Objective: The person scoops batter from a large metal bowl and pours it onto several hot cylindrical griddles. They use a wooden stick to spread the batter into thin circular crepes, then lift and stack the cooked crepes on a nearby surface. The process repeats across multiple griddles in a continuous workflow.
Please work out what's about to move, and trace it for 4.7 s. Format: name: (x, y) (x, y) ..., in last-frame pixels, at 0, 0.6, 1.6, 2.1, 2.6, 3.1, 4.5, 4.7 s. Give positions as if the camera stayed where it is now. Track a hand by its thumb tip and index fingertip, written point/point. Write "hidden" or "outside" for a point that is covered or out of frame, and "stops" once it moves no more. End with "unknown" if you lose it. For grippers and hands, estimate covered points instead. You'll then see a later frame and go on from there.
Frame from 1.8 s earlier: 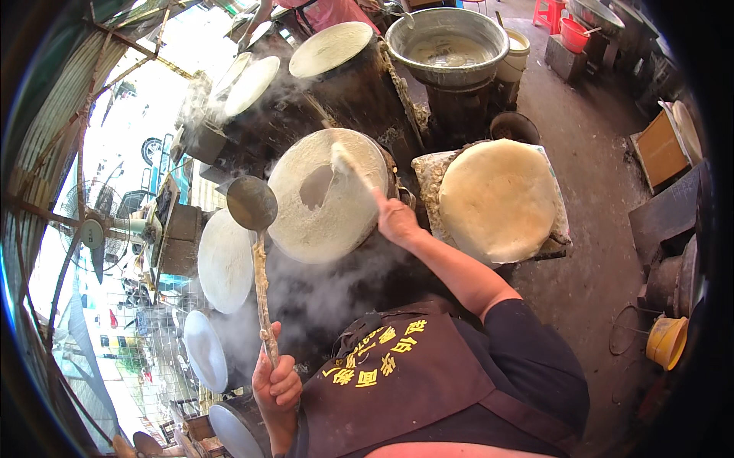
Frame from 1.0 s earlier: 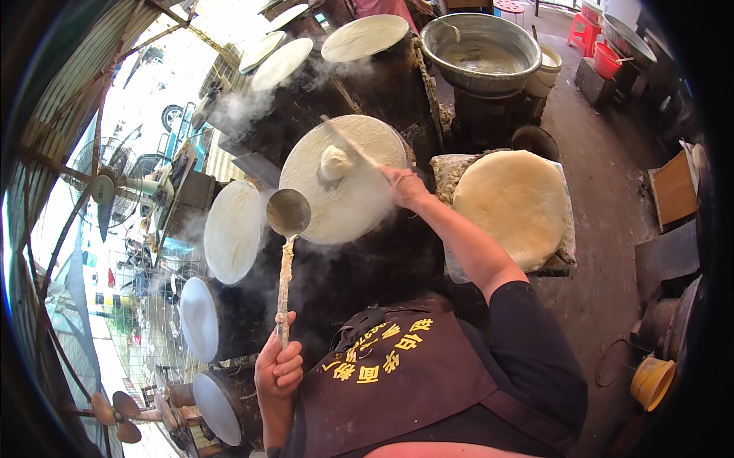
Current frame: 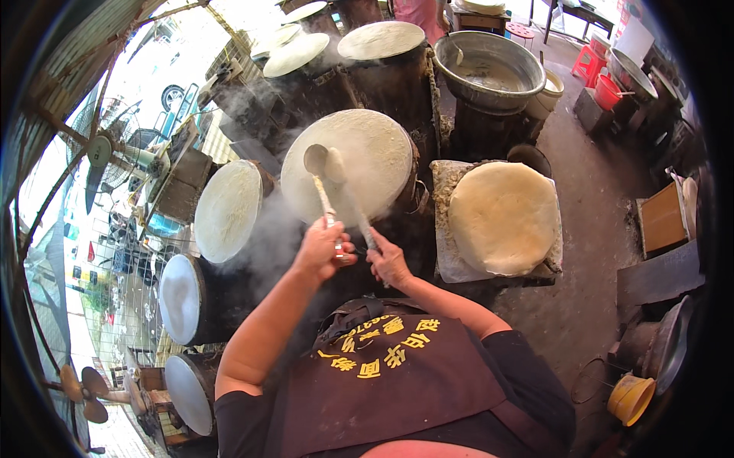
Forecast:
long-handled metal ladle: (322, 192) (277, 225) (175, 337) (171, 286) (132, 309) (135, 361) (143, 396) (145, 396)
flat wooden spreading stick: (356, 208) (334, 202) (210, 316) (190, 274) (192, 273) (188, 274) (174, 276) (182, 306)
left hand: (340, 223)/(337, 219) (259, 297)/(271, 274) (188, 364)/(185, 352) (189, 308)/(186, 302) (154, 327)/(150, 325) (161, 396)/(161, 382) (177, 429)/(177, 417) (178, 426)/(178, 413)
right hand: (372, 252)/(372, 229) (383, 231)/(366, 217) (260, 333)/(242, 320) (228, 290)/(215, 278) (227, 290)/(215, 278) (208, 288)/(200, 279) (194, 280)/(184, 279) (197, 291)/(188, 294)

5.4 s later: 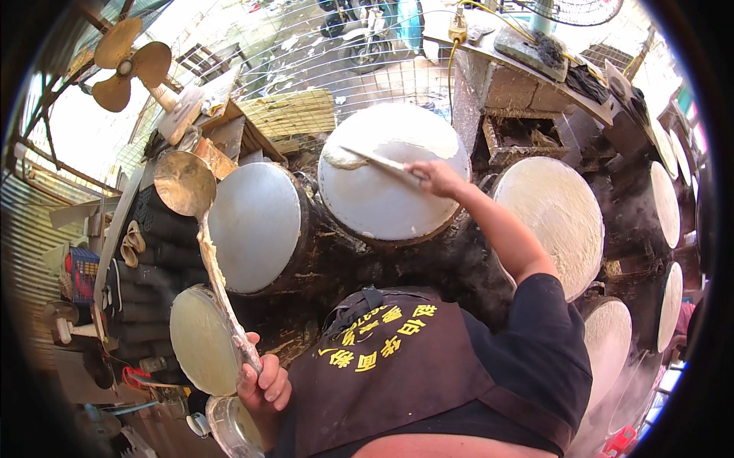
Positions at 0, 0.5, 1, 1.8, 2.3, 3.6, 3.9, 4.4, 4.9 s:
long-handled metal ladle: (206, 250) (219, 251) (221, 252) (224, 247) (222, 262) (265, 236) (275, 234) (287, 235) (302, 232)
flat wooden spreading stick: (381, 163) (385, 182) (406, 174) (357, 223) (405, 232) (454, 186) (447, 175) (461, 205) (453, 167)
left hand: (238, 366)/(251, 335) (247, 373)/(261, 340) (256, 376)/(267, 342) (228, 365)/(246, 334) (210, 358)/(233, 330) (240, 361)/(263, 328) (246, 362)/(271, 330) (257, 358)/(279, 329) (265, 353)/(289, 322)
right hand: (424, 181)/(409, 168) (455, 182)/(437, 178) (467, 172)/(452, 170) (387, 276)/(386, 249) (420, 294)/(423, 273) (462, 241)/(466, 221) (458, 219)/(462, 200) (456, 248)/(466, 223) (450, 209)/(451, 188)

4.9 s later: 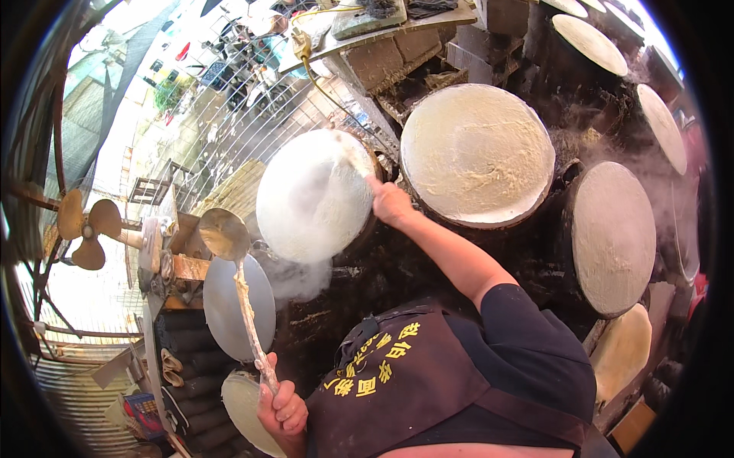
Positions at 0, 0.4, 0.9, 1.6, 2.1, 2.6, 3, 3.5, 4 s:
long-handled metal ladle: (242, 284) (247, 284) (245, 294) (241, 308) (251, 320) (260, 309) (264, 294) (280, 263) (285, 246)
flat wooden spreading stick: (357, 161) (341, 172) (323, 193) (315, 198) (308, 205) (334, 216) (334, 230) (350, 199) (383, 233)
left hand: (259, 386)/(271, 356) (261, 387)/(274, 358) (261, 395)/(273, 367) (265, 405)/(268, 376) (277, 411)/(279, 383) (275, 390)/(280, 363) (269, 354)/(278, 330) (287, 306)/(291, 295) (303, 280)/(299, 265)
right hand: (377, 196)/(367, 179) (371, 205)/(359, 189) (359, 222)/(346, 205) (359, 216)/(344, 206) (366, 208)/(348, 202) (401, 216)/(380, 209) (367, 255)/(357, 235) (385, 237)/(379, 214) (418, 274)/(406, 253)

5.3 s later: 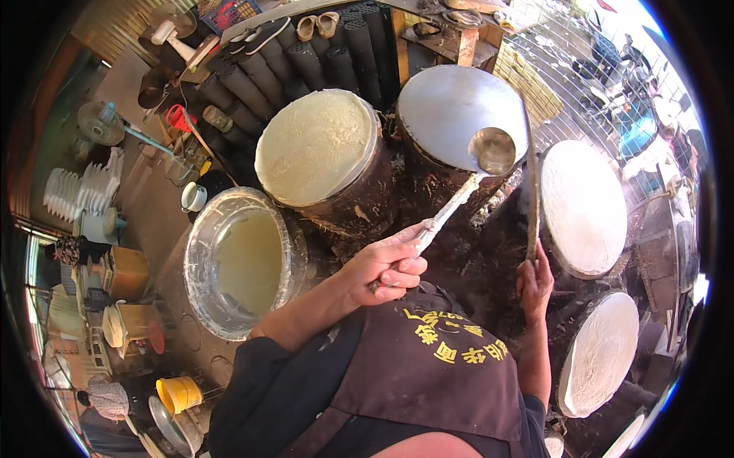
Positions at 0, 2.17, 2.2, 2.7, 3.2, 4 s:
long-handled metal ladle: (459, 197) (228, 224) (230, 225) (224, 250) (218, 261) (210, 252)
flat wooden spreading stick: (532, 183) (211, 247) (221, 269) (222, 315) (218, 326) (214, 311)
large thin round crepe: (317, 147) (317, 147) (317, 147) (327, 152) (317, 149) (362, 163)
left hand: (416, 247)/(432, 225) (226, 278)/(240, 270) (230, 276)/(241, 268) (230, 298)/(237, 289) (223, 308)/(235, 304) (212, 297)/(221, 295)
right hand: (527, 266)/(537, 242) (277, 253)/(254, 246) (272, 264)/(252, 257) (366, 111)/(380, 85) (331, 97)/(330, 98) (417, 141)/(416, 140)

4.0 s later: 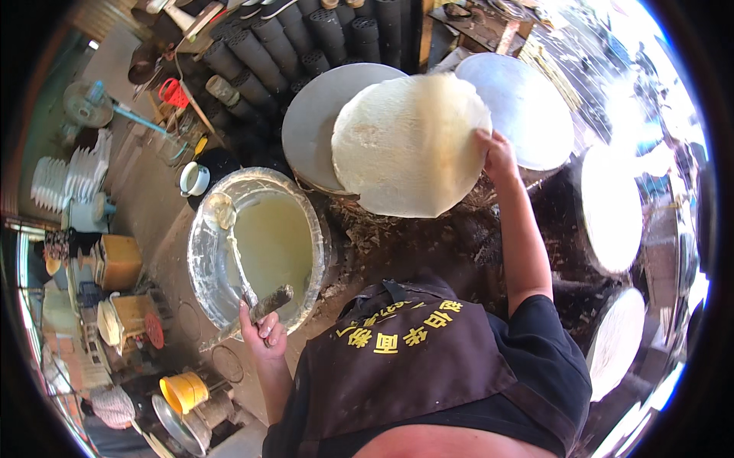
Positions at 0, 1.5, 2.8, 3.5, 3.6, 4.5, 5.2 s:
long-handled metal ladle: (234, 250) (474, 405) (268, 271) (371, 312) (384, 318) (430, 342) (450, 366)
flat wooden spreading stick: (244, 322) (348, 391) (389, 310) outside outside outside outside
large thin round crepe: (411, 145) outside hidden outside stops
left hand: (239, 304)/(252, 302) (362, 384)/(380, 401) (258, 321)/(260, 295) (289, 327)/(312, 316) (299, 330)/(322, 320) (340, 345)/(357, 347) (361, 361)/(376, 366)
right hand: (477, 130)/(473, 128) outside (369, 378)/(379, 363) outside outside outside outside

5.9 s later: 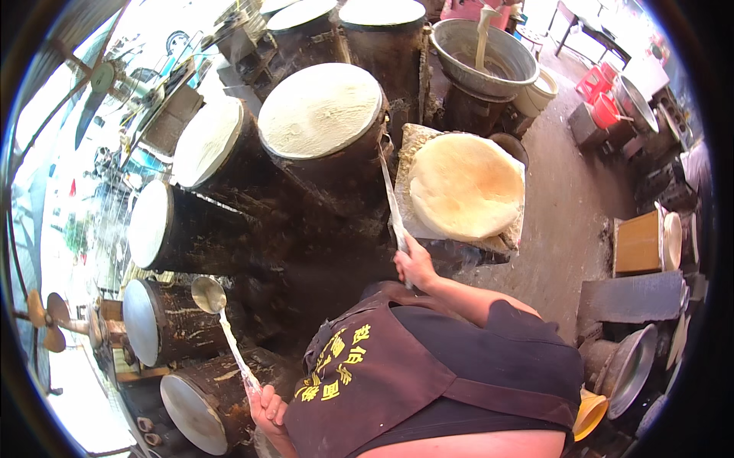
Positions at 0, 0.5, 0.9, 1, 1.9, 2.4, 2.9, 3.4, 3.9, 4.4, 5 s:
long-handled metal ladle: (227, 330) (226, 360) (223, 354) (223, 353) outside (363, 443) (342, 434) (355, 429) outside outside (178, 401)
flat wooden spreading stick: (392, 206) (401, 155) (389, 191) (393, 206) (263, 315) (267, 371) (272, 376) (279, 353) (294, 424) (263, 441) (181, 354)
left hand: (254, 394)/(256, 381) (260, 412)/(266, 412) (248, 408)/(256, 408) (248, 406)/(256, 408) (365, 457)/outside (401, 445)/(387, 448) (376, 445)/(360, 443) (406, 435)/(404, 429) outside outside (206, 428)/(198, 418)
right hand: (398, 254)/(400, 230) (404, 176)/(399, 179) (395, 228)/(388, 225) (406, 242)/(397, 239) (319, 313)/(308, 306) (300, 356)/(291, 351) (305, 361)/(297, 355) (305, 325)/(300, 326) (288, 380)/(288, 390) (266, 400)/(256, 411) (208, 322)/(192, 326)

